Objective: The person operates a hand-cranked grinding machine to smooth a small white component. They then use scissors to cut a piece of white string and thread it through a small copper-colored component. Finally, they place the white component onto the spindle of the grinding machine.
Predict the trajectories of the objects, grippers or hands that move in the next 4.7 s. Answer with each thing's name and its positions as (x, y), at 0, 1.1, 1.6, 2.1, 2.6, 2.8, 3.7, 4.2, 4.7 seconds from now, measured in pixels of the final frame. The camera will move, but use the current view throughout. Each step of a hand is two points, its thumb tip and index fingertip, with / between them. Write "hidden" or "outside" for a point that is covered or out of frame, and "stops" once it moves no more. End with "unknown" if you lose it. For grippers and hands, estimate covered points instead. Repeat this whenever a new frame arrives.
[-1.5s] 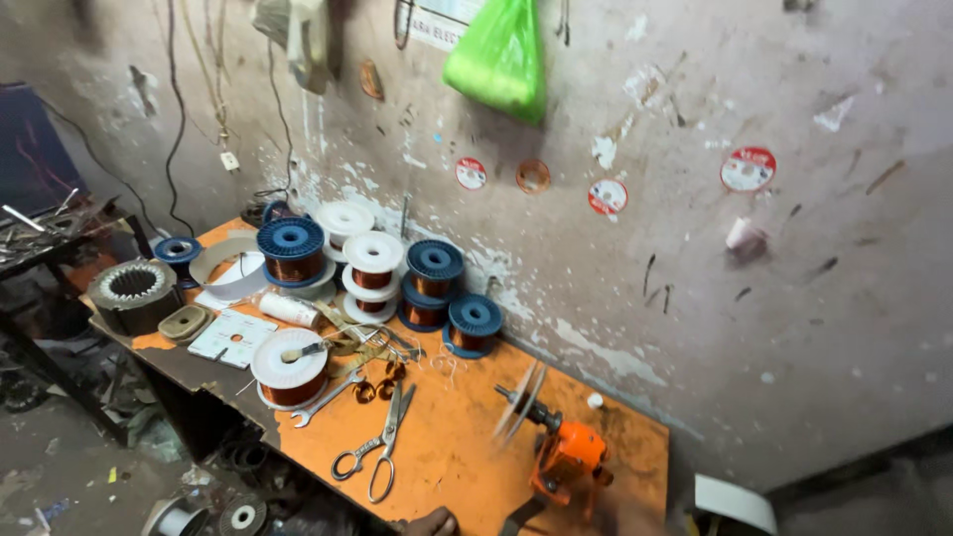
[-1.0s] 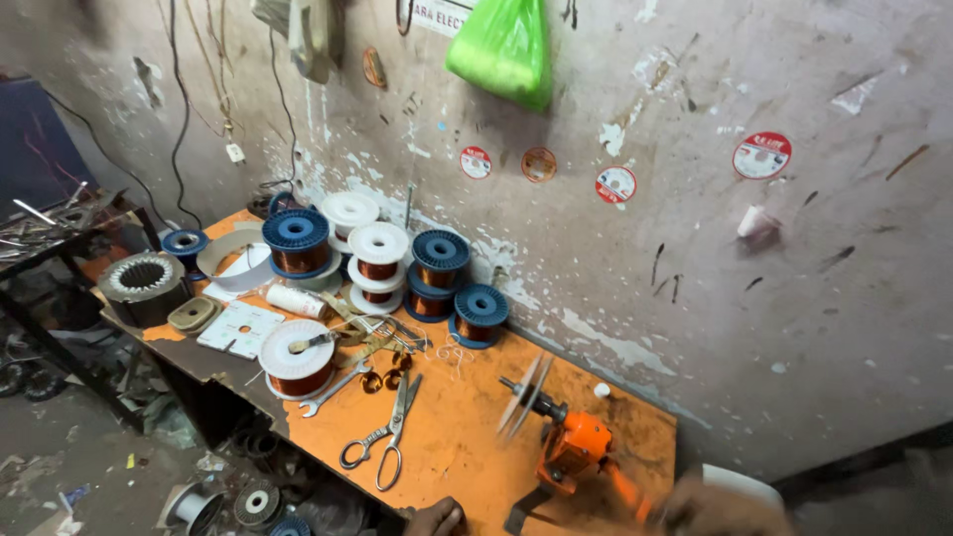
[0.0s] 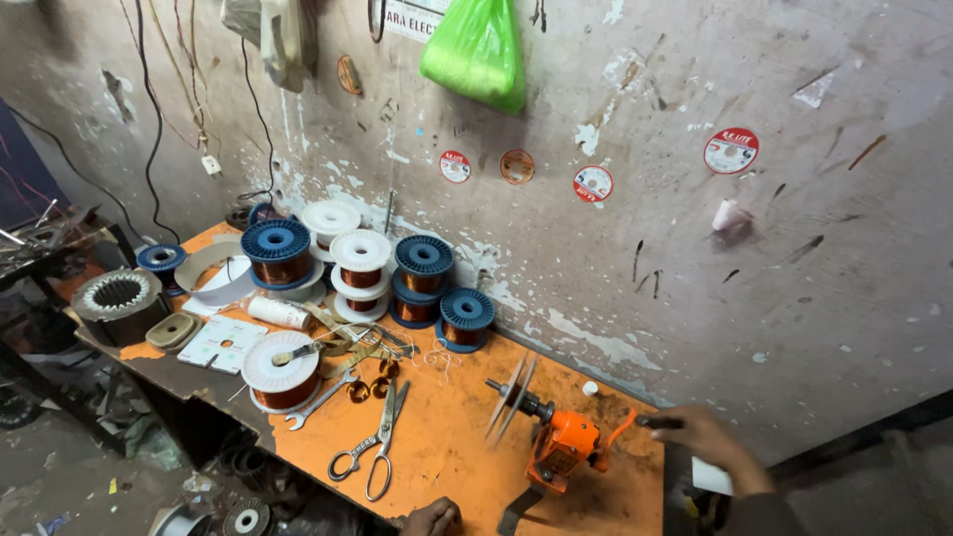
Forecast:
orange hand-cranked winding machine: (567, 441) (574, 442) (573, 437) (571, 437) (564, 445) (562, 450) (567, 457) stops
left hand: (472, 488)/(473, 503) (460, 511)/(459, 518) (461, 510)/(458, 518) (465, 497)/(462, 507) (450, 506)/(449, 519) (445, 509)/(442, 523) (440, 521)/(439, 528) (439, 531)/(437, 535) (439, 532)/outside
right hand: (649, 435)/(642, 418) (585, 509)/(610, 493) (566, 495)/(593, 495) (572, 502)/(578, 497) outside (657, 481)/(647, 462) outside/(641, 523) (638, 472)/(641, 473) (604, 527)/(597, 517)

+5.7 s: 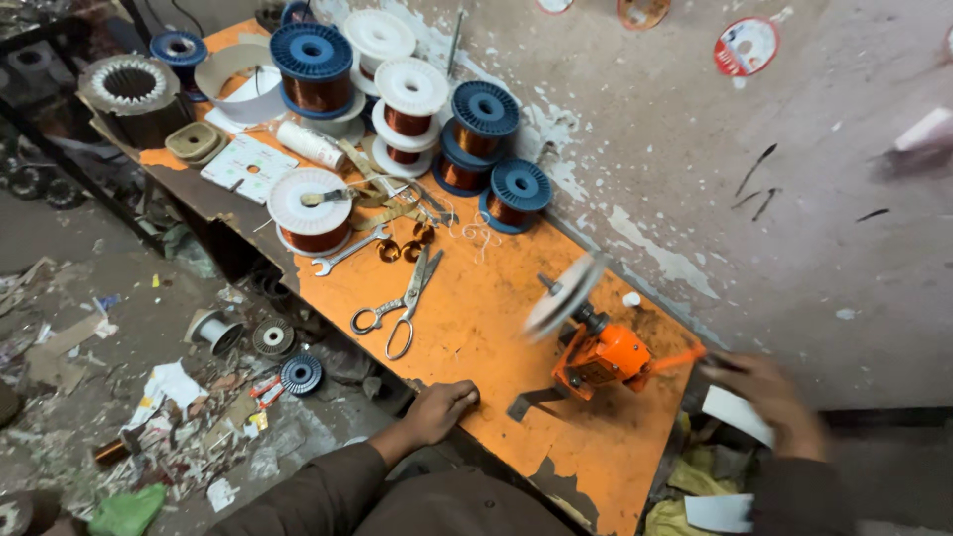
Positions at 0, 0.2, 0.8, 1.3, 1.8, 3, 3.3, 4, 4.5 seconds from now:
thin copper wire: hidden hidden hidden hidden hidden (522, 316) (491, 316) (511, 361) (517, 360)
left hand: (477, 395)/(475, 397) (477, 395)/(475, 397) (481, 394)/(477, 399) (481, 394)/(480, 394) (485, 390)/(484, 392) (530, 246)/(532, 243) (476, 211)/(478, 210) (517, 270)/(526, 254) (516, 271)/(520, 269)
right hand: (690, 395)/(679, 382) (642, 458)/(636, 443) (728, 396)/(704, 384) (716, 399)/(710, 377) (619, 407)/(647, 383) (521, 375)/(520, 364) (529, 387)/(528, 376) (517, 369)/(512, 366) (518, 369)/(514, 363)

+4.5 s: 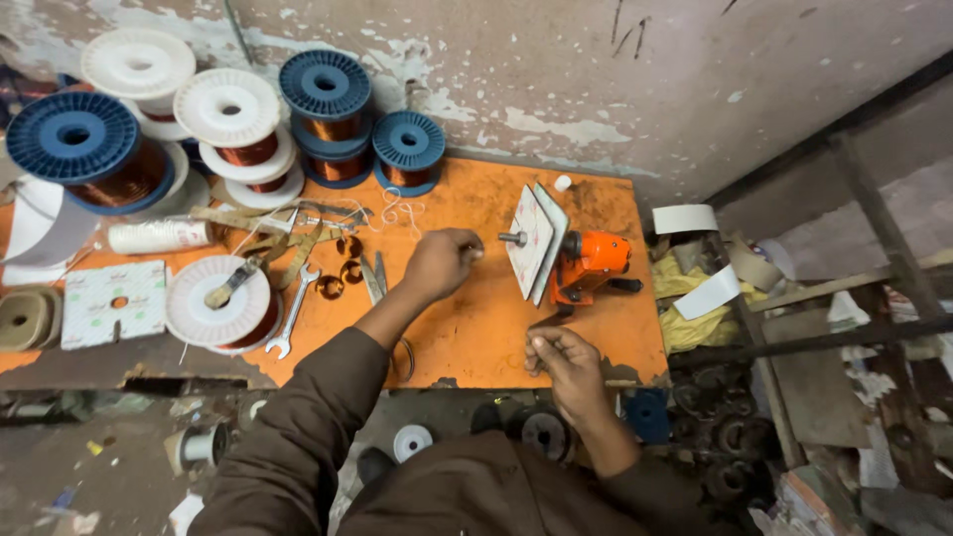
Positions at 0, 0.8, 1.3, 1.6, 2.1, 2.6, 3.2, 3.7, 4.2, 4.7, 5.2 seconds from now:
large metal scissors: (380, 298) (380, 298) (380, 298) (380, 298) (380, 298) (380, 298) (380, 298) (380, 298) (380, 298) (380, 298) (408, 334)
thin copper wire: (532, 331) (544, 352) (547, 344) (536, 319) (559, 343) (540, 330) (544, 328) (536, 342) (536, 368) (506, 399) (513, 415)
left hand: (479, 254)/(481, 250) (554, 362)/(544, 358) (557, 374)/(555, 353) (548, 320)/(547, 309) (562, 346)/(553, 343) (552, 333)/(533, 309) (562, 358)/(556, 346) (559, 373)/(555, 360) (540, 369)/(541, 369) (509, 403)/(508, 404) (513, 420)/(507, 420)
right hand: (538, 339)/(530, 334) (524, 347)/(515, 351) (536, 316)/(533, 328) (514, 287)/(508, 287) (517, 343)/(503, 345) (544, 329)/(534, 335) (550, 327)/(532, 329) (540, 353)/(524, 350) (490, 403)/(467, 391) (487, 416)/(432, 408) (406, 383)/(436, 375)

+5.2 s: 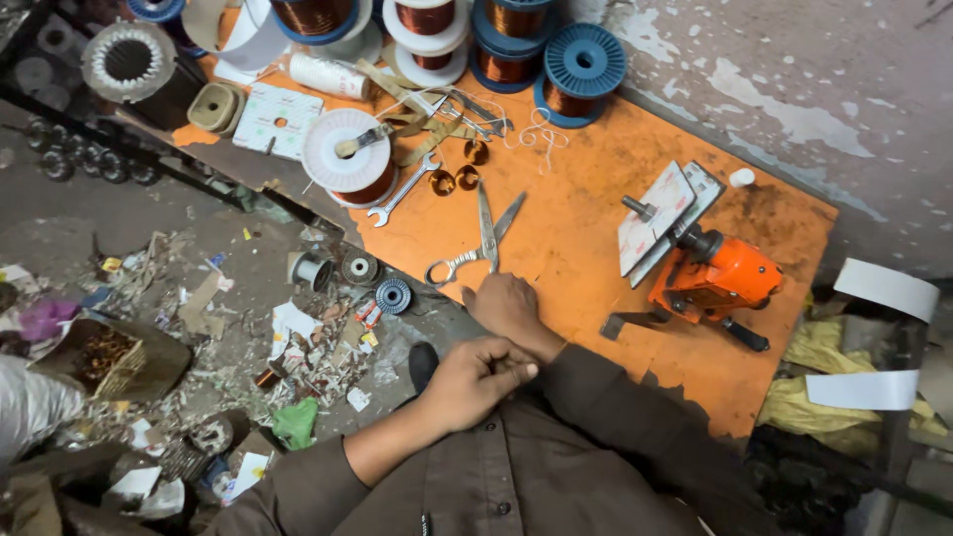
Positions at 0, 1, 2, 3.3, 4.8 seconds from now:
large metal scissors: (488, 250) (605, 368) (626, 410) (625, 407) (716, 343)
thin copper wire: (535, 368) (566, 360) (556, 365) (553, 362) (587, 253)
left hand: (531, 372)/(527, 369) (560, 364)/(563, 369) (554, 382)/(532, 387) (544, 385)/(521, 390) (591, 288)/(599, 272)
right hand: (461, 290)/(492, 298) (610, 413)/(614, 400) (638, 483)/(656, 431) (629, 467)/(648, 425) (698, 342)/(690, 348)

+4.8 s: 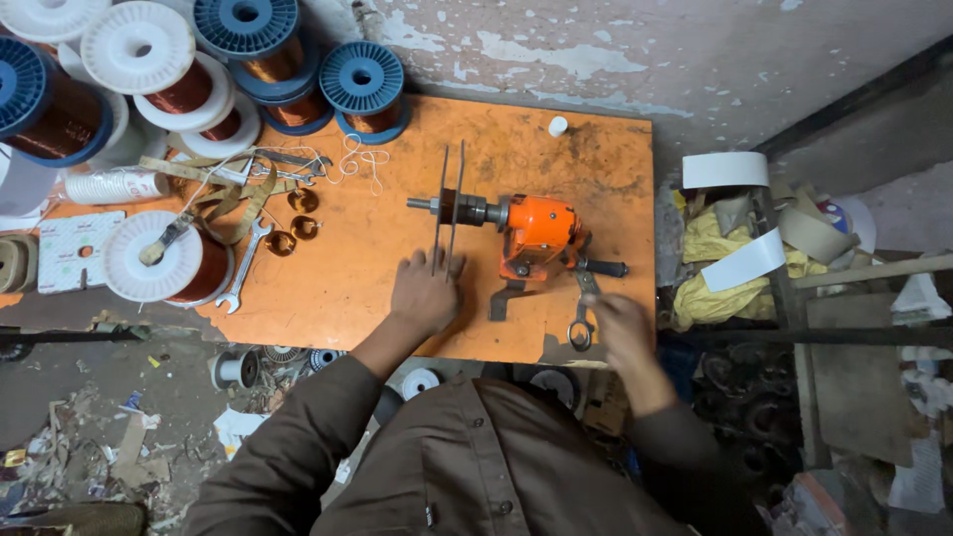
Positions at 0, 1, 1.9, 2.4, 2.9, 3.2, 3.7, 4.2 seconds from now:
large metal scissors: (585, 290) (585, 311) stops
thin copper wire: (447, 256) (508, 312) (426, 289) (458, 274) (458, 247) (462, 245) (463, 257) (466, 279)
left hand: (464, 287)/(466, 269) (505, 319)/(499, 311) (392, 310)/(411, 287) (436, 286)/(435, 275) (449, 259)/(440, 254) (454, 241)/(454, 245) (447, 263)/(444, 259) (453, 320)/(448, 306)
right hand: (578, 294)/(576, 301) (517, 301)/(510, 304) (447, 292)/(435, 294) (478, 278)/(472, 276) (468, 247)/(472, 236) (464, 248)/(471, 243) (472, 275)/(474, 262) (476, 273)/(470, 276)

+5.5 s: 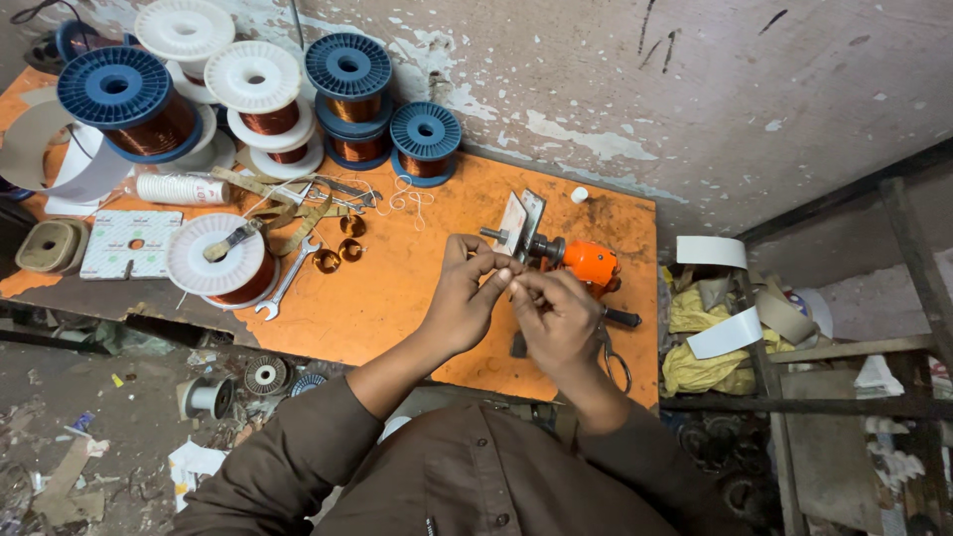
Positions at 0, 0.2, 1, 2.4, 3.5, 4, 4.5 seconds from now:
orange hand-cranked winding machine: (588, 265) (588, 265) (588, 265) hidden hidden (565, 239) (558, 261)
thin copper wire: (514, 275) (525, 267) (534, 272) hidden hidden hidden hidden
left hand: (510, 275)/(514, 269) (515, 279)/(514, 272) (516, 282)/(521, 274) (536, 264)/(537, 251) (539, 249)/(536, 238) (528, 209)/(505, 209) (526, 199)/(528, 208)
right hand: (517, 285)/(523, 277) (530, 265)/(539, 259) (550, 269)/(557, 266) (527, 228)/(528, 219) (534, 215)/(535, 212) (526, 249)/(533, 227) (555, 250)/(566, 232)

